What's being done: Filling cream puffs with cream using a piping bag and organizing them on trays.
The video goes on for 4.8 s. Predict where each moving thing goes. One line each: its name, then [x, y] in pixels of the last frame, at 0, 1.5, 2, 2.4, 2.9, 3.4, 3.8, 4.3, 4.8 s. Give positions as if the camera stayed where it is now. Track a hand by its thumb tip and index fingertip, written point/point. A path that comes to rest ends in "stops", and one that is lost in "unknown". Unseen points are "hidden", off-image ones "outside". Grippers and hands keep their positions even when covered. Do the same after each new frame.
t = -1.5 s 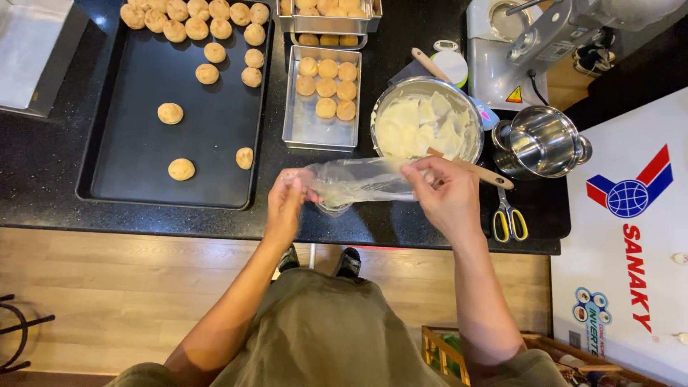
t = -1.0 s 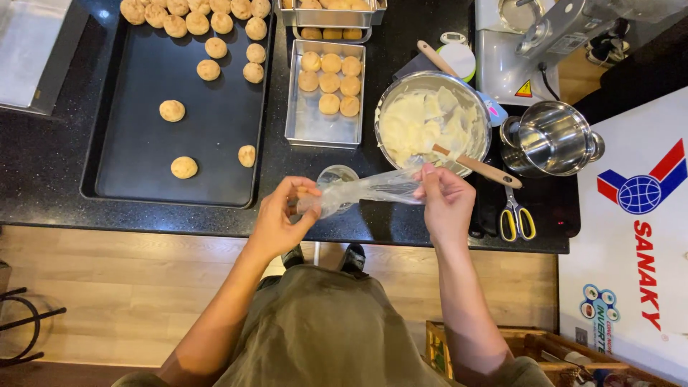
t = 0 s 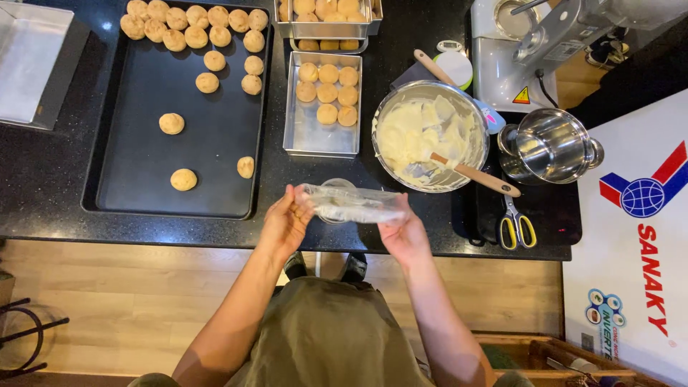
clear plastic piping bag: [350, 204] [340, 226] stops
steel mixing bowl of cream: [430, 135] [436, 149] [503, 115] [352, 209] [225, 342] [205, 328] [222, 320] [233, 277] [235, 267]
cream-coated spatula with wooden handle: [462, 169] [468, 177] [566, 91] [403, 162] [340, 271] [408, 272] [397, 279] [364, 317] [307, 353]
left hand: [287, 188]/[301, 190] [427, 94]/[413, 105] [404, 46]/[376, 63] [288, 35]/[269, 65] [243, 123]/[224, 141] [235, 153]/[218, 164] [248, 160]/[226, 170] [257, 150]/[241, 160] [261, 149]/[245, 159]
right hand: [407, 197]/[396, 196] [471, 196]/[486, 207] [555, 112]/[586, 115] [455, 138]/[446, 119] [453, 228]/[496, 243] [510, 263]/[562, 291] [461, 274]/[491, 292] [443, 305]/[475, 321] [401, 307]/[431, 313]

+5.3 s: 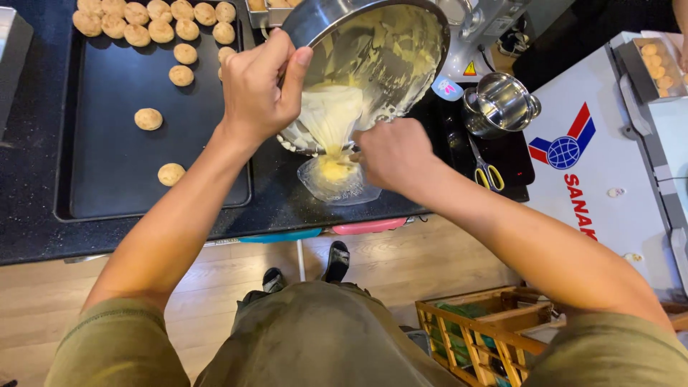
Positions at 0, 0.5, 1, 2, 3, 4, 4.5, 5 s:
steel mixing bowl of cream: [362, 71] [351, 69] [349, 65] [352, 67] [344, 69] [329, 56] [308, 52] [368, 92]
cream-coated spatula with wooden handle: [353, 156] [379, 170] [380, 158] [407, 121] [414, 116] [383, 144] [424, 154] [643, 44]
left hand: [307, 46]/[284, 70] [299, 45]/[279, 70] [291, 41]/[276, 67] [287, 68]/[275, 74] [279, 71]/[262, 95] [262, 61]/[253, 60] [216, 30]/[214, 65] [319, 47]/[311, 67]
right hand: [364, 161]/[368, 151] [394, 174]/[406, 160] [384, 163]/[396, 152] [437, 157]/[461, 170] [456, 169]/[484, 179] [402, 202]/[415, 208] [432, 218]/[441, 222] [484, 209]/[493, 220]

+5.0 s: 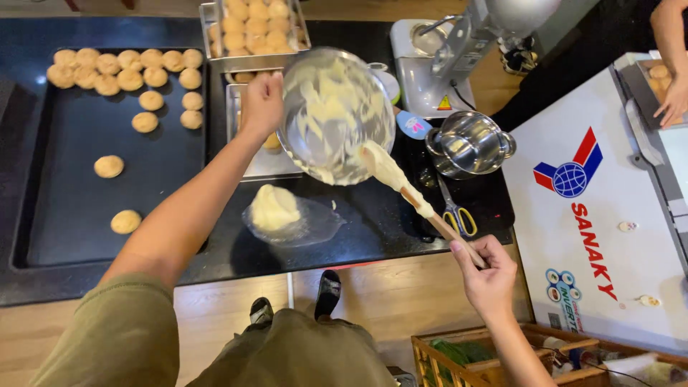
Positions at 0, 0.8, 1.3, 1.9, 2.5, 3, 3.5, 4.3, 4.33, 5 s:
clear plastic piping bag: [288, 217] [288, 217] [288, 217] [260, 210] [231, 178] [224, 173] [281, 174] [324, 97] [325, 94] [381, 77]
steel mixing bowl of cream: [333, 116] [340, 130] stops
cream-coated spatula with wooden handle: [421, 205] [389, 157] [379, 156] [358, 157] stops
left hand: [278, 74]/[274, 94] [286, 116]/[277, 137] [183, 188]/[195, 198] [218, 212]/[239, 218] [201, 188]/[210, 186] [190, 190]/[190, 191] [262, 191]/[257, 190] [366, 114]/[358, 84] [373, 103]/[369, 77] [367, 110]/[359, 73]
right hand: [456, 245]/[467, 256] [409, 165]/[404, 164] [415, 173]/[418, 173] [323, 216]/[309, 227] [312, 156]/[298, 156] [321, 155]/[320, 154] [263, 234]/[287, 187] [356, 114]/[356, 97] [356, 107]/[354, 90] [402, 75]/[373, 65]

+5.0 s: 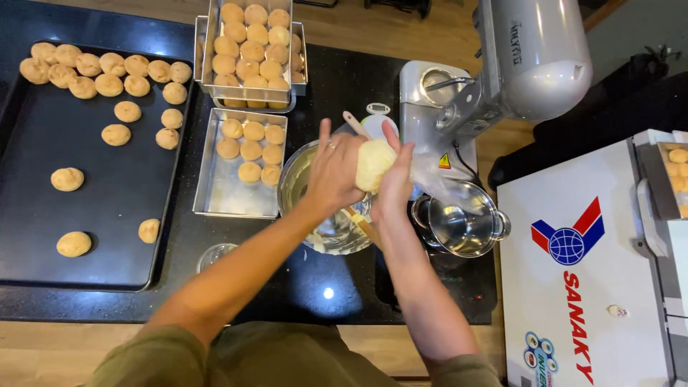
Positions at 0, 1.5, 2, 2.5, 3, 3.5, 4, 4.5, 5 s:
clear plastic piping bag: [382, 168] [395, 205] [418, 216] [403, 214] [378, 214] [385, 217] [381, 217] [378, 217] [375, 217]
round golden cream puff: [67, 180] [67, 180] [102, 188] [118, 183] [287, 170] [313, 181] [308, 188] stops
left hand: [368, 174]/[364, 136] [77, 237]/[52, 233] [118, 192]/[103, 188] [123, 183]/[120, 177] [277, 167]/[286, 154] [307, 192]/[314, 169] [308, 202]/[313, 175] [307, 201]/[312, 175] [301, 201]/[308, 176]
right hand: [413, 144]/[383, 124] [427, 201]/[430, 195] [454, 218]/[452, 212] [441, 216]/[438, 207] [428, 213]/[422, 220] [448, 215]/[429, 233] [444, 207]/[430, 228] [439, 205]/[423, 229] [437, 213]/[422, 230]

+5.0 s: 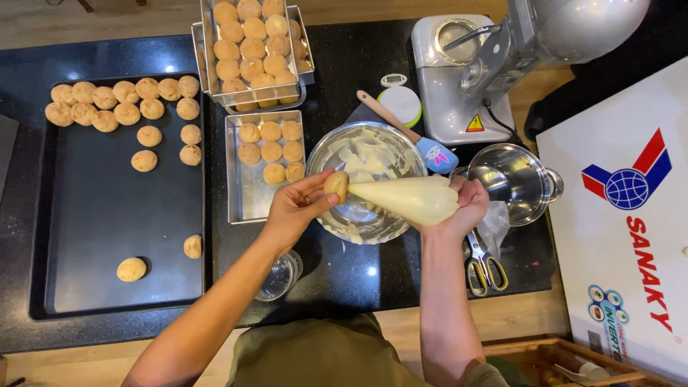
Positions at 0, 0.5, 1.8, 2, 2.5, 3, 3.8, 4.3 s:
clear plastic piping bag: [413, 198] [412, 199] [433, 217] [437, 213] [450, 207] [418, 195] [406, 204] [405, 211]
round golden cream puff: [337, 187] [305, 180] [255, 179] stops
round golden cream puff: [190, 134] [190, 134] [190, 134] [190, 134] [202, 138] [226, 140] [318, 187] [321, 198]
left hand: [333, 199]/[335, 172] [296, 180]/[303, 167] [257, 189]/[261, 172] [257, 190]/[266, 171] [202, 138]/[201, 138] [223, 139]/[222, 133] [310, 203]/[313, 174] [322, 216]/[320, 182]
right hand: [480, 182]/[466, 204] [473, 191]/[462, 208] [492, 212]/[483, 228] [495, 206]/[484, 220] [501, 204]/[496, 220] [461, 198]/[461, 192] [476, 187]/[462, 214] [476, 185]/[460, 213]

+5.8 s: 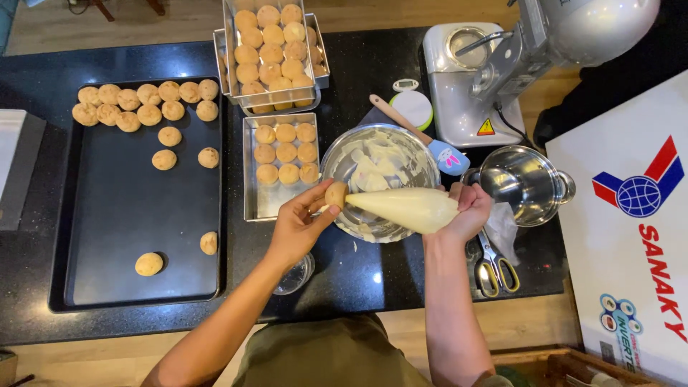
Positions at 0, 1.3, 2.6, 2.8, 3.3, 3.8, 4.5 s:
clear plastic piping bag: [412, 207] [424, 208] [435, 211] [433, 210] [433, 216] [431, 214] [410, 211]
round golden cream puff: [335, 196] [374, 186] [280, 191] [302, 189] [313, 184] [305, 189] [307, 193]
left hand: [337, 210]/[333, 181] [386, 222]/[385, 177] [306, 205]/[285, 185] [310, 208]/[308, 176] [318, 196]/[310, 175] [310, 198]/[302, 183] [311, 207]/[304, 187]
right hand: [477, 186]/[466, 210] [486, 202]/[477, 218] [494, 206]/[490, 223] [493, 205]/[488, 222] [494, 205]/[489, 225] [489, 205]/[485, 224] [476, 199]/[458, 218]

